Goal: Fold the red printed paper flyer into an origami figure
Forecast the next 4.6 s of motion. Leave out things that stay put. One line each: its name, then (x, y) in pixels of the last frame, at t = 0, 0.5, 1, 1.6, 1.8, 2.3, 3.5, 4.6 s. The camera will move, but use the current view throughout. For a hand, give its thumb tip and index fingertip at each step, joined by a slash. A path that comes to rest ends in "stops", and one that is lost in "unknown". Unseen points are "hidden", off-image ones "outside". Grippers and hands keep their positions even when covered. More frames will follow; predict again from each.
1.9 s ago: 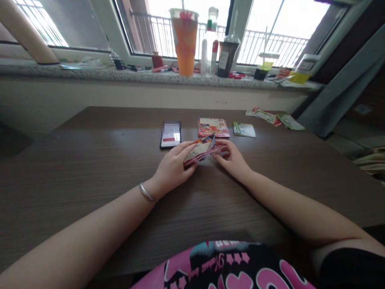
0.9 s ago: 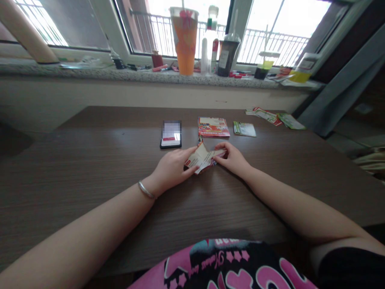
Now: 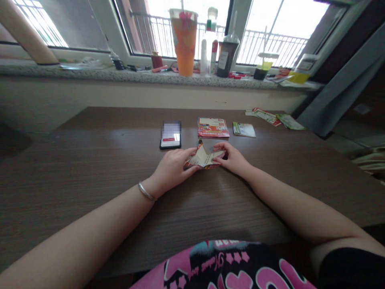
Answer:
partly folded red printed flyer: (203, 157) (203, 158) (202, 160) (203, 160) (203, 160) (204, 149) (204, 148) (201, 151)
left hand: (200, 167)/(198, 151) (196, 167)/(195, 155) (196, 168)/(195, 157) (197, 168)/(199, 157) (197, 169)/(200, 157) (187, 151)/(188, 143) (196, 154)/(196, 152) (194, 153)/(186, 149)
right hand: (214, 160)/(214, 149) (213, 159)/(216, 143) (215, 161)/(214, 151) (214, 159)/(211, 154) (213, 159)/(211, 157) (217, 149)/(217, 150) (214, 149)/(215, 153) (211, 155)/(214, 159)

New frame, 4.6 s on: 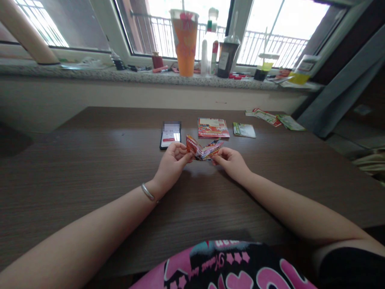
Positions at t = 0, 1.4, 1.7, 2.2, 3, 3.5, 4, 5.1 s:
left hand: (195, 154)/(186, 150) (204, 159)/(198, 157) (203, 157)/(199, 155) (201, 157)/(200, 159) (201, 157)/(200, 158) (204, 161)/(204, 160) (203, 165)/(206, 160) (201, 156)/(197, 156)
right hand: (211, 156)/(215, 160) (207, 156)/(212, 156) (208, 156)/(211, 157) (205, 158)/(206, 159) (206, 158)/(204, 158) (203, 162)/(201, 160) (203, 165)/(202, 165) (205, 159)/(210, 162)

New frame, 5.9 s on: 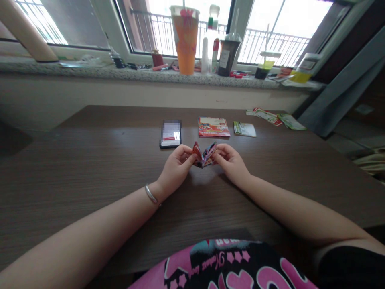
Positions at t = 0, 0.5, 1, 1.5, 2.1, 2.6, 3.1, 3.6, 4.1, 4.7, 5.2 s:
partly folded red printed flyer: (204, 157) (204, 160) (204, 163) (204, 165) (204, 166) (205, 165) (204, 162) (203, 159) (202, 158) (203, 160) (202, 156)
left hand: (200, 156)/(195, 156) (203, 160)/(200, 159) (202, 162)/(201, 159) (203, 162)/(202, 163) (203, 165)/(203, 165) (203, 164)/(202, 164) (203, 166)/(204, 163) (204, 165)/(205, 161) (207, 166)/(206, 158) (204, 166)/(206, 157) (202, 158)/(197, 151)
right hand: (210, 156)/(211, 152) (206, 160)/(209, 160) (206, 161)/(208, 160) (206, 163)/(208, 163) (208, 165)/(209, 165) (207, 165)/(207, 163) (204, 166)/(204, 163) (204, 163)/(205, 162) (204, 163)/(205, 162) (204, 163)/(207, 158) (200, 170)/(202, 169)

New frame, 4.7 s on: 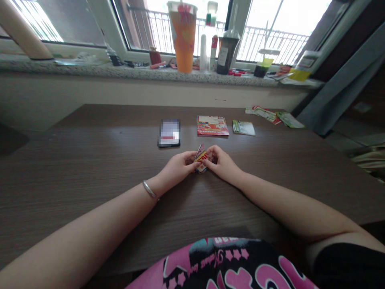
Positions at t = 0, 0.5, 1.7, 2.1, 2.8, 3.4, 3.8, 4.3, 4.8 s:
partly folded red printed flyer: (202, 159) (200, 155) (197, 152) (197, 154) (198, 159) (201, 159) (206, 157) (206, 156) (205, 160)
left hand: (203, 164)/(204, 155) (200, 156)/(195, 149) (199, 156)/(195, 152) (200, 157)/(201, 153) (199, 156)/(201, 157) (197, 162)/(195, 145) (200, 173)/(208, 166) (201, 173)/(208, 167) (198, 175)/(206, 167)
right hand: (202, 161)/(206, 156) (199, 169)/(200, 168) (201, 164)/(204, 167) (201, 158)/(204, 159) (200, 166)/(205, 168) (204, 161)/(212, 168) (208, 157)/(217, 164) (205, 158)/(209, 146) (200, 151)/(209, 150)

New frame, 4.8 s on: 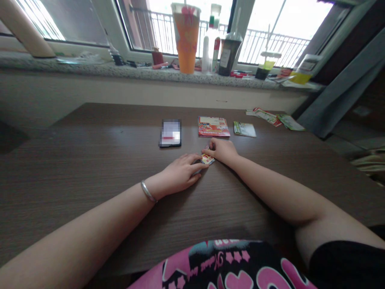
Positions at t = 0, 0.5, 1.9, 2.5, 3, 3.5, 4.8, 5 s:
left hand: (200, 175)/(209, 167) (200, 174)/(208, 167) (205, 172)/(208, 154) (203, 179)/(213, 164) (199, 168)/(204, 156) (196, 162)/(192, 161) (196, 161)/(197, 161) (197, 161)/(192, 163)
right hand: (203, 151)/(211, 150) (202, 144)/(209, 148) (207, 156)/(210, 151) (211, 152)/(210, 152) (209, 156)/(210, 155) (211, 162)/(210, 161) (207, 162)/(205, 161) (204, 161)/(205, 161)

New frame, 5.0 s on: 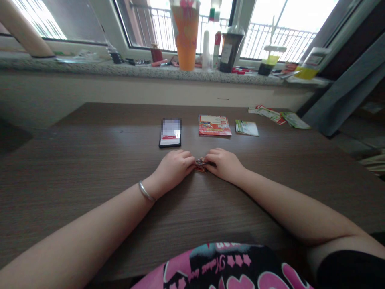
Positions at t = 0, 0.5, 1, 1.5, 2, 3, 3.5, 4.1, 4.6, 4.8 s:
left hand: (196, 165)/(191, 167) (186, 164)/(183, 167) (184, 164)/(183, 168) (193, 166)/(190, 166) (196, 169)/(197, 171) (195, 166)/(196, 164) (197, 166)/(194, 162) (193, 165)/(193, 167) (191, 168)/(195, 169) (190, 169)/(195, 169)
right hand: (204, 166)/(205, 165) (213, 163)/(214, 164) (212, 161)/(213, 162) (208, 164)/(209, 164) (209, 164)/(210, 165) (207, 163)/(204, 163) (203, 164)/(205, 163) (207, 165)/(206, 165) (208, 166)/(209, 167) (209, 166)/(209, 168)

